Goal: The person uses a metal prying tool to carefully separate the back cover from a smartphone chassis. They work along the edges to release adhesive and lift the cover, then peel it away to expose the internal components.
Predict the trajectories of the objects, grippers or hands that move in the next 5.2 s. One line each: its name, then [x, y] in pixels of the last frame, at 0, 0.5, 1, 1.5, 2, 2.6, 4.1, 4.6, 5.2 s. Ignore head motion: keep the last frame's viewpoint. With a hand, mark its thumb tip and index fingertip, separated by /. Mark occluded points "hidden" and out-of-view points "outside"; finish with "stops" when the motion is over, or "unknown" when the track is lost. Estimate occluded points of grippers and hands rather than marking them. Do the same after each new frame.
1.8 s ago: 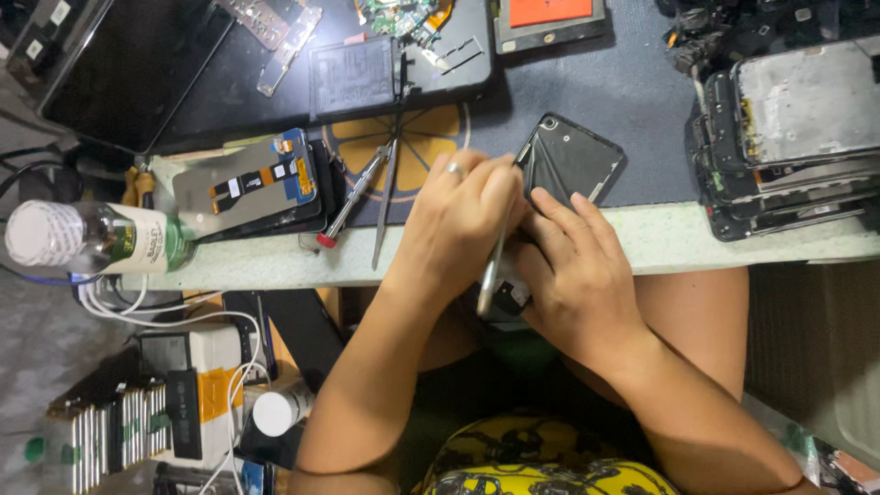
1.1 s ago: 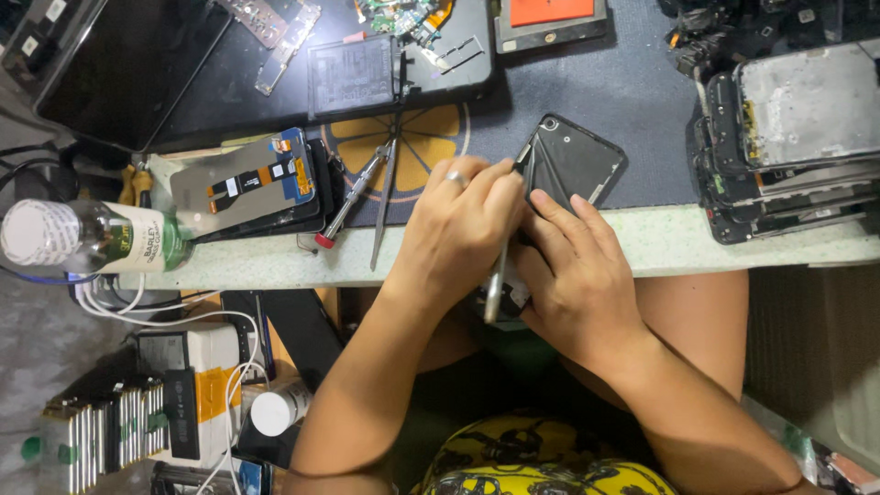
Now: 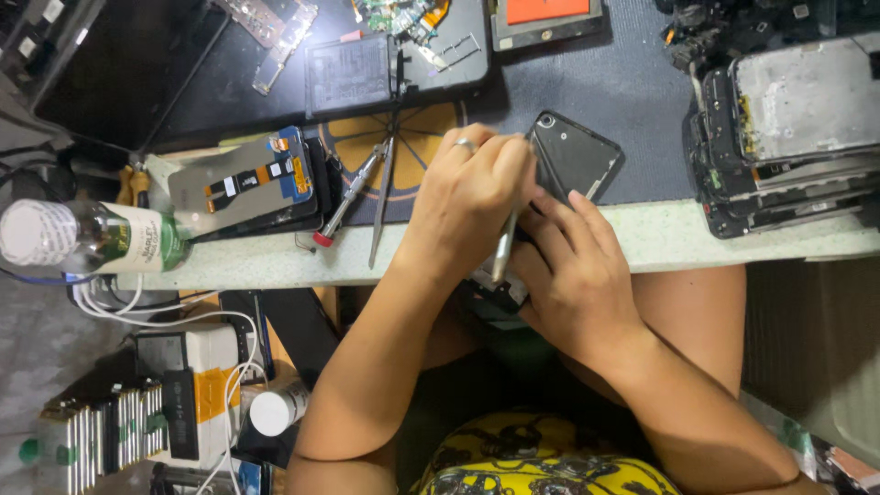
black smartphone chassis: [550, 213] [531, 209] [532, 208] [533, 210] [534, 207] [531, 211] [544, 240] [537, 264] [535, 265]
metal prying tool: [510, 227] [431, 351] [415, 357] [412, 357] [408, 359] [443, 346] [502, 261] [480, 278] [490, 281]
left hand: [533, 177]/[520, 169] [446, 283]/[439, 284] [441, 288]/[431, 284] [439, 293]/[428, 284] [438, 298]/[426, 293] [463, 293]/[457, 266] [516, 208]/[518, 188] [501, 224]/[504, 203] [501, 224]/[506, 196]
right hand: [521, 275]/[515, 249] [529, 272]/[498, 231] [520, 283]/[468, 229] [500, 281]/[473, 238] [516, 279]/[468, 235] [521, 278]/[496, 237] [540, 330]/[530, 304] [509, 400]/[515, 293] [510, 370]/[487, 325]

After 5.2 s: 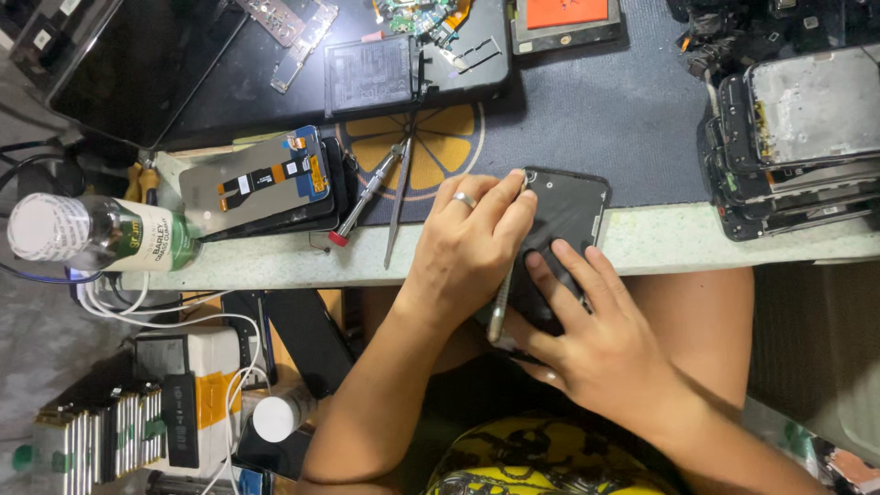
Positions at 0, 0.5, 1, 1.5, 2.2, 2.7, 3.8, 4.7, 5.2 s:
black smartphone chassis: [550, 261] [563, 264] [563, 257] [560, 257] [587, 244] [589, 246] [591, 246] [591, 250] [608, 234]
metal prying tool: [507, 275] [510, 283] [507, 281] [500, 283] [481, 289] [482, 285] [466, 280] [470, 279] [468, 292]
left hand: [519, 220]/[525, 191] [522, 235]/[523, 201] [516, 227]/[520, 196] [513, 231]/[516, 198] [501, 249]/[513, 216] [509, 242]/[520, 214] [497, 244]/[510, 216] [502, 242]/[512, 219] [497, 254]/[505, 226]
right hand: [525, 365]/[504, 319] [517, 333]/[540, 244] [523, 328]/[528, 248] [523, 325]/[528, 249] [570, 332]/[544, 263] [568, 329]/[545, 263] [569, 330]/[545, 263] [577, 335]/[552, 269] [538, 260]/[544, 219]

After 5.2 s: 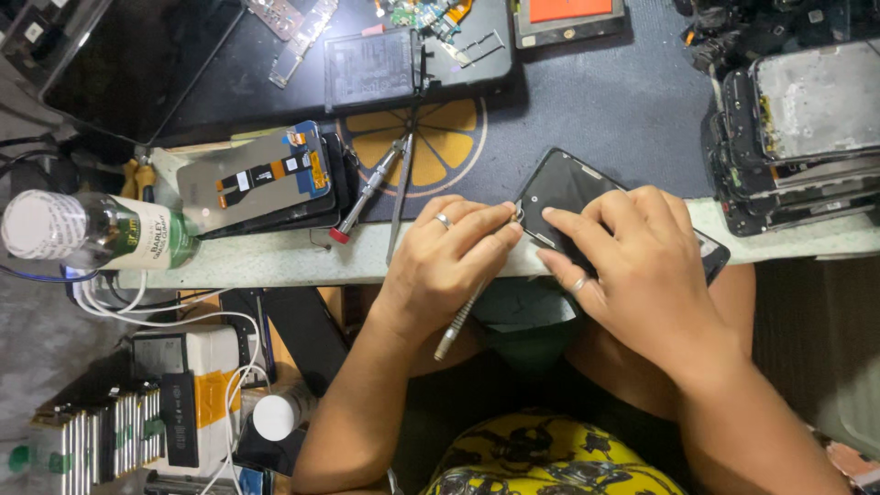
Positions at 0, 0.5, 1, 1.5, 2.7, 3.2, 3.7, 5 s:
black smartphone chassis: [619, 234] [618, 230] [619, 231] [623, 230] [610, 255] [606, 249] [609, 231] [628, 226]
metal prying tool: [476, 292] [471, 297] [482, 294] [478, 292] [481, 297] [477, 294] [480, 293] [505, 264]
left hand: [505, 253]/[514, 225] [504, 259]/[510, 232] [504, 254]/[515, 222] [513, 253]/[519, 220] [513, 250]/[514, 233] [509, 249]/[510, 232] [512, 244]/[514, 228] [534, 216]/[537, 199]
right hand: [547, 259]/[553, 217] [546, 249]/[552, 213] [546, 249]/[552, 214] [548, 248]/[555, 212] [529, 198]/[520, 182] [550, 180]/[535, 169] [584, 206]/[589, 215] [554, 257]/[555, 193]

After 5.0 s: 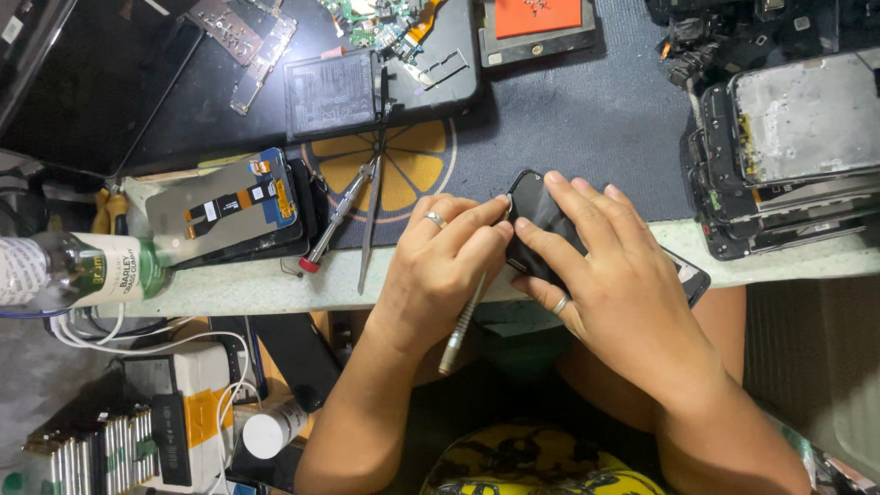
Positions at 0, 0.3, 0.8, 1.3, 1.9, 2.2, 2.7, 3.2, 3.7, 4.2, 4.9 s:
metal prying tool: [473, 296] [462, 285] [462, 294] [464, 276] [476, 287] [461, 290] [476, 286] [486, 280] [487, 284] [490, 271] [495, 266]
left hand: [502, 244]/[502, 229] [503, 225]/[494, 224] [499, 246]/[494, 237] [501, 219]/[498, 219] [504, 242]/[504, 226] [500, 229]/[491, 234] [505, 246]/[507, 225] [510, 245]/[512, 219] [517, 239]/[517, 215] [524, 232]/[522, 207] [521, 230]/[520, 215]
right hand: [526, 284]/[522, 220] [526, 284]/[522, 223] [523, 285]/[519, 222] [525, 283]/[522, 221] [529, 285]/[526, 221] [528, 286]/[525, 225] [530, 287]/[526, 224] [530, 281]/[534, 232] [529, 285]/[535, 234] [531, 286]/[539, 237] [529, 285]/[546, 235]

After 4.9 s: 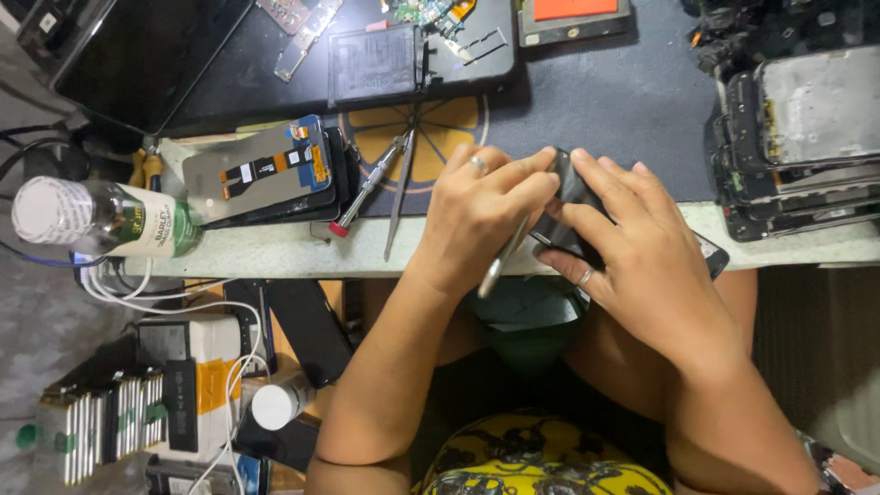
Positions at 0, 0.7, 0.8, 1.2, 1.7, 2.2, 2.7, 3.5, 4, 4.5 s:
black smartphone chassis: [623, 231] [614, 239] [611, 235] [608, 244] [611, 244] [618, 240] [547, 243] [559, 223] [571, 216] [573, 214]
metal prying tool: [516, 237] [506, 251] [505, 253] [506, 255] [503, 256] [499, 244] [425, 315] [426, 301] [440, 321] [419, 304]
left hand: [542, 204]/[543, 187] [527, 224]/[529, 203] [528, 224]/[528, 204] [524, 223]/[521, 207] [529, 220]/[532, 201] [528, 207]/[529, 197] [442, 260]/[438, 251] [453, 252]/[445, 240] [463, 263]/[457, 247] [456, 256]/[452, 244]
right hand: [547, 257]/[565, 209] [566, 164]/[573, 142] [554, 158]/[558, 143] [556, 160]/[570, 158] [586, 160]/[593, 151] [569, 285]/[586, 234] [557, 295]/[504, 251] [492, 287]/[491, 225] [523, 290]/[504, 238] [520, 289]/[501, 239]

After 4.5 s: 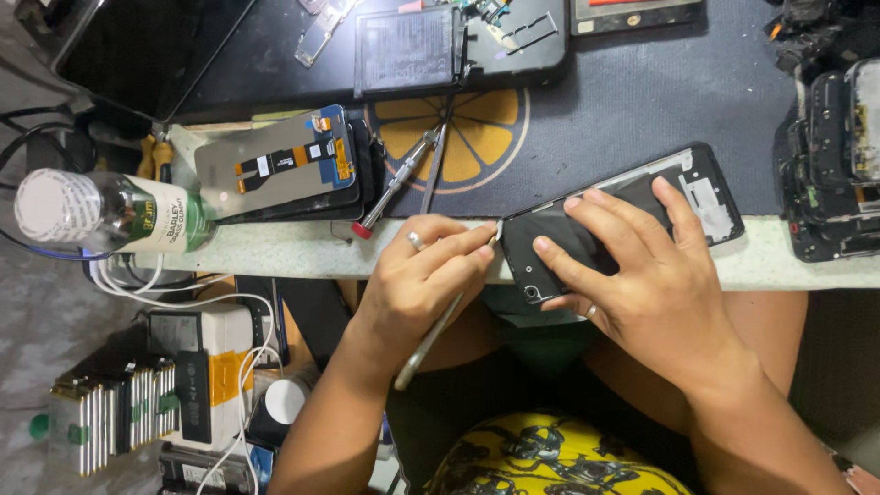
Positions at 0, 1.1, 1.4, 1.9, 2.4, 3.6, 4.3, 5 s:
black smartphone chassis: [620, 224] [614, 226] [620, 222] [609, 224] [619, 225] [625, 229] [607, 222] [601, 222]
metal prying tool: [447, 313] [495, 288] [468, 289] [504, 273] [582, 235] [619, 221] [436, 284] [428, 308]
left hand: [489, 262]/[487, 251] [536, 243]/[531, 231] [515, 249]/[506, 235] [555, 228]/[547, 219] [623, 201]/[612, 190] [660, 195]/[658, 173] [490, 237]/[472, 244] [476, 256]/[462, 255]
right hand: [553, 299]/[538, 246] [555, 298]/[546, 249] [552, 291]/[538, 241] [562, 303]/[573, 245] [566, 293]/[574, 257] [572, 291]/[581, 257] [558, 309]/[575, 240] [539, 283]/[554, 221]

